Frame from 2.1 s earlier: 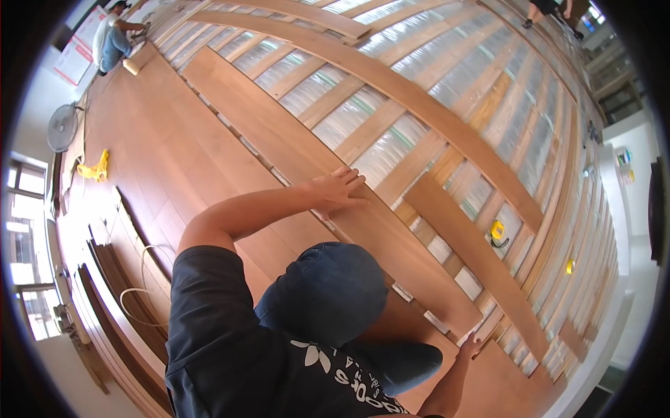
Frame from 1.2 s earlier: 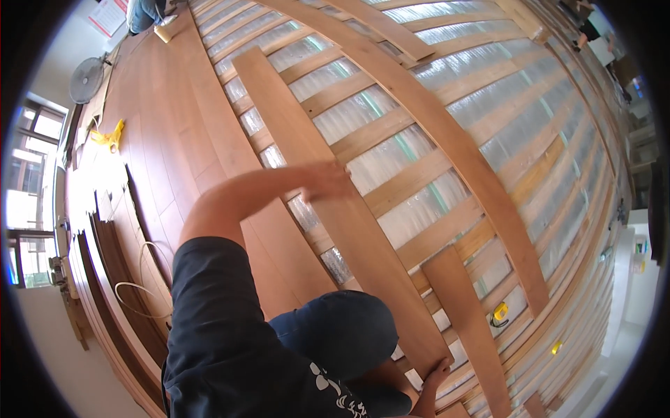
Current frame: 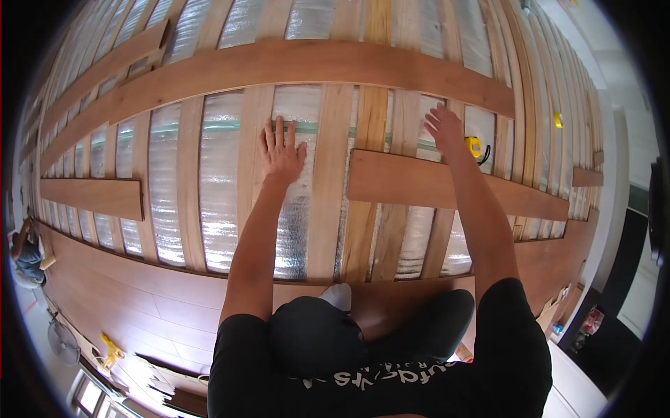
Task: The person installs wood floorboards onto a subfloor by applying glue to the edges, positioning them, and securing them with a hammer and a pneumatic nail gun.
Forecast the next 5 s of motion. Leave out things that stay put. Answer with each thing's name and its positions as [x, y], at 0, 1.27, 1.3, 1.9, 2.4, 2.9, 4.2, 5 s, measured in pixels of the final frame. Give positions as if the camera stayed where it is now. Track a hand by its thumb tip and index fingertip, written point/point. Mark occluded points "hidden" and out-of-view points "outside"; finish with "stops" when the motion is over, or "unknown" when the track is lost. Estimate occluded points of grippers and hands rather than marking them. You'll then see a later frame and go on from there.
wooden floorboard with small knots: [309, 62] [346, 205] [348, 212] [353, 222] [346, 222] [338, 218] [310, 207] [294, 215]
white glue bottle with red nozzle: hidden [466, 351] [466, 351] [466, 351] [466, 351] hidden [555, 355] [485, 340]
left hand: [303, 142]/[292, 122] [229, 223]/[237, 205] [229, 227]/[237, 211] [282, 257]/[290, 246] [310, 256]/[318, 244] [311, 259]/[316, 249] [237, 242]/[232, 227] [287, 255]/[285, 251]
right hand: [436, 104]/[432, 105] [435, 262]/[430, 255] [433, 263]/[428, 257] [440, 264]/[431, 269] [486, 308]/[487, 307] [458, 345]/[466, 346] [553, 338]/[562, 315] [493, 305]/[481, 259]

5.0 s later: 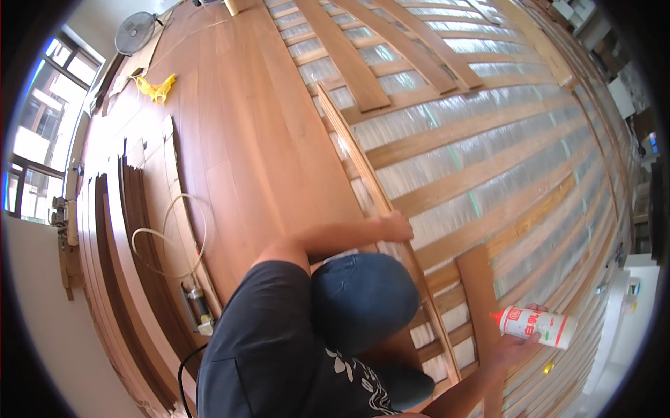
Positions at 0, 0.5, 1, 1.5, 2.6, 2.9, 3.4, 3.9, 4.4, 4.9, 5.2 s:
wooden floorboard with small knots: [400, 235] [405, 207] [406, 204] [404, 206] [397, 206] [396, 202] [402, 221] [404, 216] [395, 202] [393, 199] [398, 208]
white glue bottle with red nozzle: [535, 326] [418, 91] [366, 64] [363, 70] [355, 68] [369, 90] [395, 134] [416, 147] [435, 177] [418, 167] [439, 208]
left hand: [402, 240]/[401, 237] [422, 245]/[419, 244] [427, 252]/[425, 250] [431, 251]/[433, 250] [423, 244]/[438, 238] [436, 232]/[450, 223] [431, 248]/[438, 242] [419, 244]/[424, 241] [380, 173]/[385, 168] stops
right hand: [535, 322]/[535, 305] [418, 95]/[428, 83] [355, 61]/[367, 54] [353, 69]/[363, 65] [349, 67]/[357, 60] [365, 88]/[373, 84] [398, 141]/[410, 138] [409, 156]/[416, 152] [434, 185]/[438, 181] [408, 176]/[420, 169] [428, 215]/[439, 210]

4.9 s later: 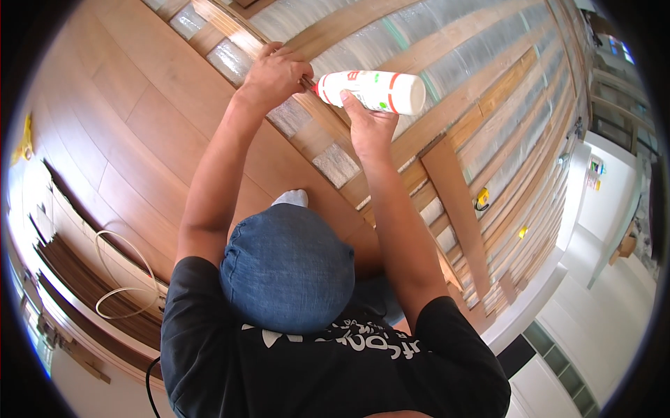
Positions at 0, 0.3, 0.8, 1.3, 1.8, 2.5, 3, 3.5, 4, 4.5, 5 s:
wooden floorboard with small knots: [330, 120] [336, 126] [380, 177] [394, 191] [403, 206] [398, 203] [406, 206] [416, 270] [411, 289] [419, 298] [422, 293]
white glue bottle with red nozzle: [368, 91] [408, 143] [453, 242] [469, 278] [475, 300] [471, 296] [467, 320] [450, 366] [447, 359] [444, 353] [436, 335]
left hand: [301, 87]/[305, 77] [304, 85]/[307, 77] [372, 153]/[373, 154] [364, 149]/[367, 143] [362, 149]/[367, 144] [367, 163]/[370, 156] [391, 190]/[394, 181] [378, 237]/[386, 224] [369, 267]/[379, 252] [378, 283]/[387, 268] [379, 279]/[386, 265]
right hand: [348, 93]/[363, 78] [388, 140]/[401, 129] [441, 233]/[447, 228] [461, 269]/[464, 266] [469, 292]/[470, 292] [464, 289]/[467, 288] [463, 311]/[466, 311] [448, 365]/[454, 358] [444, 359]/[450, 350] [443, 350]/[447, 345] [437, 333]/[439, 327]

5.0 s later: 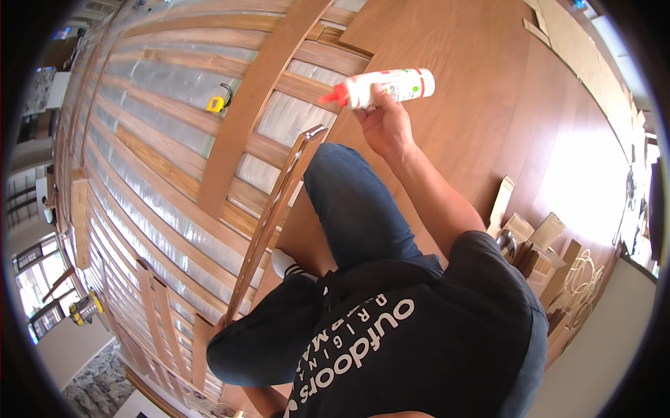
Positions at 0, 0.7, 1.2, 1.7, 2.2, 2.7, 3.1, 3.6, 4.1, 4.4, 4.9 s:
wooden floorboard with small knots: [256, 249] [254, 228] [270, 207] [290, 193] [292, 195] [264, 239] [266, 227] stops
wooden floorboard: [254, 92] [254, 92] [254, 92] [254, 92] [254, 92] [254, 92] [254, 92] [254, 92] [265, 84] [234, 76] [215, 114]
white glue bottle with red nozzle: [385, 88] [460, 147] stops
left hand: [237, 323]/[233, 315] [246, 261]/[239, 252] [234, 259]/[240, 266] [244, 233]/[247, 245] [254, 224]/[255, 232] [226, 253]/[226, 254] [236, 262]/[238, 263] [254, 261]/[239, 262] [217, 202]/[222, 203] [190, 193]/[193, 191] [248, 242]/[250, 237]
right hand: [380, 87]/[375, 78] [250, 201]/[264, 201] [284, 171]/[283, 166] [336, 153]/[333, 132] [339, 150]/[336, 136] [347, 138]/[343, 125] [354, 132]/[350, 119] [316, 166]/[315, 152] [313, 170]/[317, 163] [310, 163]/[313, 157] [515, 262]/[516, 260]

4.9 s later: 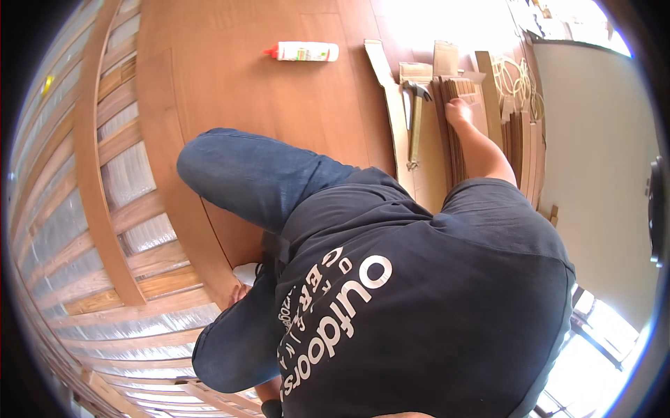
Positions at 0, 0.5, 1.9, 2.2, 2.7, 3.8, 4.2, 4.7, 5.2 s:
claw hammer with pale handle: [417, 110] [406, 102] [169, 297] [176, 306] [186, 302] [153, 267] [112, 179] [122, 155] [142, 186]
left hand: [208, 292]/[207, 287] [236, 301]/[226, 301] [257, 292]/[242, 301] [254, 291]/[238, 302] [256, 297]/[238, 304] [286, 304]/[269, 312] [277, 302]/[253, 307] [277, 307]/[253, 310] [296, 312]/[288, 324]
right hand: [423, 99]/[423, 97] [402, 108]/[410, 103] [169, 282]/[163, 282] [174, 288]/[170, 293] [184, 286]/[181, 293] [165, 270]/[166, 266] [113, 161]/[111, 165] [120, 142]/[121, 140] [149, 176]/[141, 178]

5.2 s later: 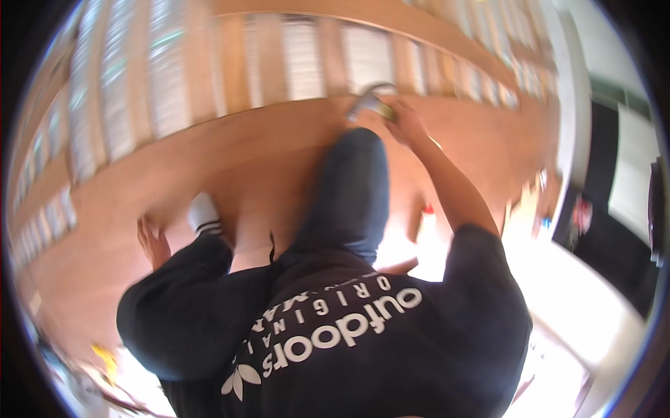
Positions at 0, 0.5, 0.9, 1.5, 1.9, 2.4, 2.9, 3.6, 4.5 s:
claw hammer with pale handle: [385, 111] [152, 60] [61, 166] [65, 191] [64, 171] [158, 109] [357, 160] [378, 190] [443, 82]
left hand: [160, 226]/[144, 215] [98, 214]/[91, 216] [92, 205]/[85, 205] [93, 205]/[85, 205] [92, 206]/[85, 205] [92, 208]/[83, 208] [150, 206]/[141, 193] [315, 105]/[320, 95] [373, 122]/[384, 115]
right hand: [386, 118]/[386, 106] [159, 61]/[145, 58] [60, 158]/[58, 161] [57, 183]/[59, 189] [66, 167]/[64, 165] [167, 111]/[166, 98] [352, 175]/[361, 160] [372, 198]/[377, 190] [451, 88]/[447, 85]

